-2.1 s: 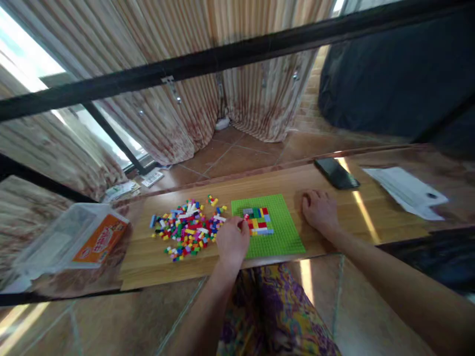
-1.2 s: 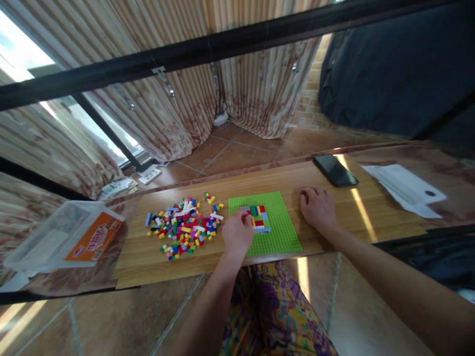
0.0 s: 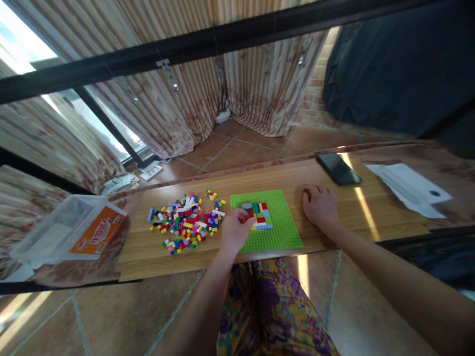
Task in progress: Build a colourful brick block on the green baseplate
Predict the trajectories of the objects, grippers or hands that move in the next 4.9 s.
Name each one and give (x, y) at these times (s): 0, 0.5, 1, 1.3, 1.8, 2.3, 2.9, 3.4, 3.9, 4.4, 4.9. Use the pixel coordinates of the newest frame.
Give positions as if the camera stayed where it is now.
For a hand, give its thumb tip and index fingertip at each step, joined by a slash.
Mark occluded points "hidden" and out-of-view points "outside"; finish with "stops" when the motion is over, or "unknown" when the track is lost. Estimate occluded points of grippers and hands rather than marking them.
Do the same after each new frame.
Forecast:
small red brick: hidden hidden hidden hidden (194, 211) (240, 213) (248, 211) stops
left hand: (253, 218)/(249, 217) (253, 218)/(250, 218) (213, 224)/(214, 221) (184, 229)/(191, 220) (193, 219)/(198, 216) (242, 214)/(243, 217) (247, 211)/(249, 214) (248, 214)/(250, 213) (248, 215)/(249, 214) (252, 225)/(250, 211) (267, 244)/(260, 220)

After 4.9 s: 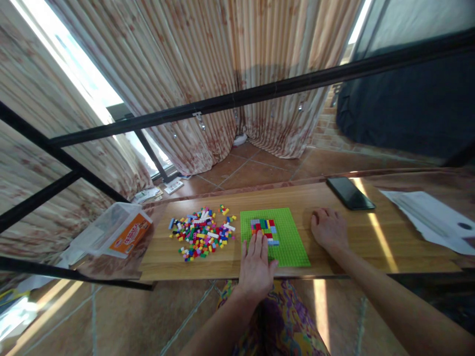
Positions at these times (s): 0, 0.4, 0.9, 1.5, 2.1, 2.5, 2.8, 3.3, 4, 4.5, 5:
dark green brick: hidden hidden hidden hidden hidden (194, 229) (210, 226) (252, 238) stops
left hand: (273, 261)/(267, 236) (270, 262)/(262, 237) (201, 261)/(194, 246) (198, 255)/(190, 247) (190, 241)/(186, 234) (195, 232)/(193, 227) (211, 230)/(211, 222) (254, 246)/(254, 232) (255, 243)/(256, 231) (256, 243)/(257, 232) (253, 248)/(255, 228)

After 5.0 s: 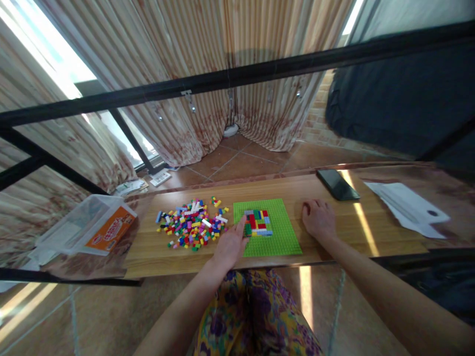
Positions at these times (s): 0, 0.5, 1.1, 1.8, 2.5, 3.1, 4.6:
dark green brick: (248, 229) (249, 231) (251, 233) (249, 232) (249, 229) hidden (257, 214)
left hand: (246, 240)/(248, 221) (250, 225)/(245, 238) (250, 228)/(246, 240) (249, 223)/(245, 238) (249, 223)/(247, 232) (271, 228)/(249, 222) (269, 235)/(259, 215)

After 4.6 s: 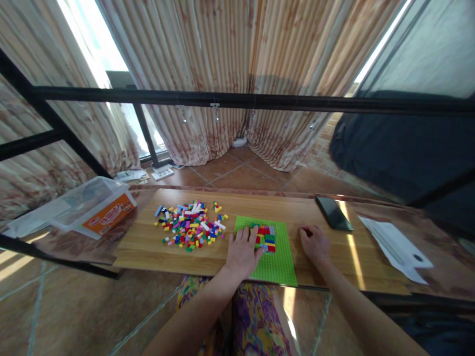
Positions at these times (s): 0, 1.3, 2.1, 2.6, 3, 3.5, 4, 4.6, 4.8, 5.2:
left hand: (264, 248)/(257, 228) (186, 229)/(183, 226) (193, 225)/(194, 222) (200, 225)/(200, 218) (208, 229)/(209, 225) (186, 211)/(192, 201) (186, 213)/(194, 205) (197, 215)/(200, 217) (198, 219)/(198, 219) (198, 216)/(197, 220)

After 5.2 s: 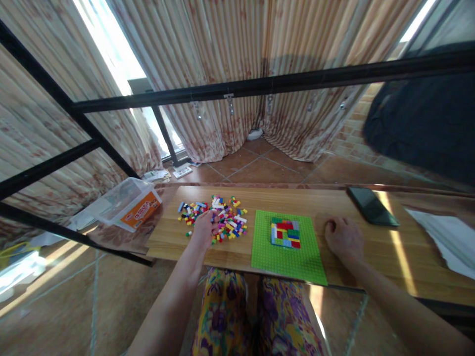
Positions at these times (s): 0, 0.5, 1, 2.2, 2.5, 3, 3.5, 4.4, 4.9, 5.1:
grey brick: (212, 214) (212, 210) (213, 212) (254, 216) (278, 216) (286, 217) (287, 218) (286, 217) (291, 220) (293, 222)
left hand: (218, 211)/(217, 215) (214, 206)/(217, 208) (216, 215)/(218, 209) (259, 219)/(263, 212) (278, 220)/(287, 210) (287, 223)/(294, 214) (286, 223)/(294, 214) (288, 220)/(291, 215) (289, 221)/(296, 218) (289, 222)/(297, 222)

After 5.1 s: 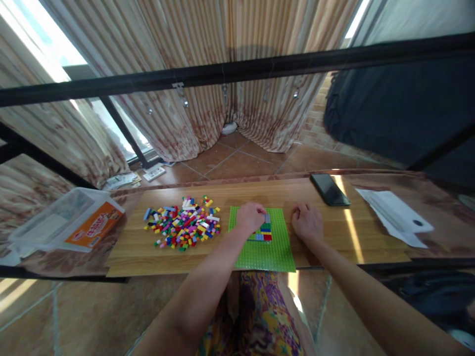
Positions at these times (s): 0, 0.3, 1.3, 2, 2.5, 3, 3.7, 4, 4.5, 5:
small pale brick: hidden hidden hidden hidden hidden hidden (182, 225) (186, 226) (191, 227) (188, 228)
left hand: (260, 216)/(267, 215) (254, 213)/(260, 207) (263, 274)/(250, 245) (256, 261)/(246, 241) (205, 223)/(208, 218) (196, 212)/(201, 210) (181, 226)/(181, 219) (184, 227)/(184, 219) (191, 226)/(192, 221) (190, 223)/(191, 229)

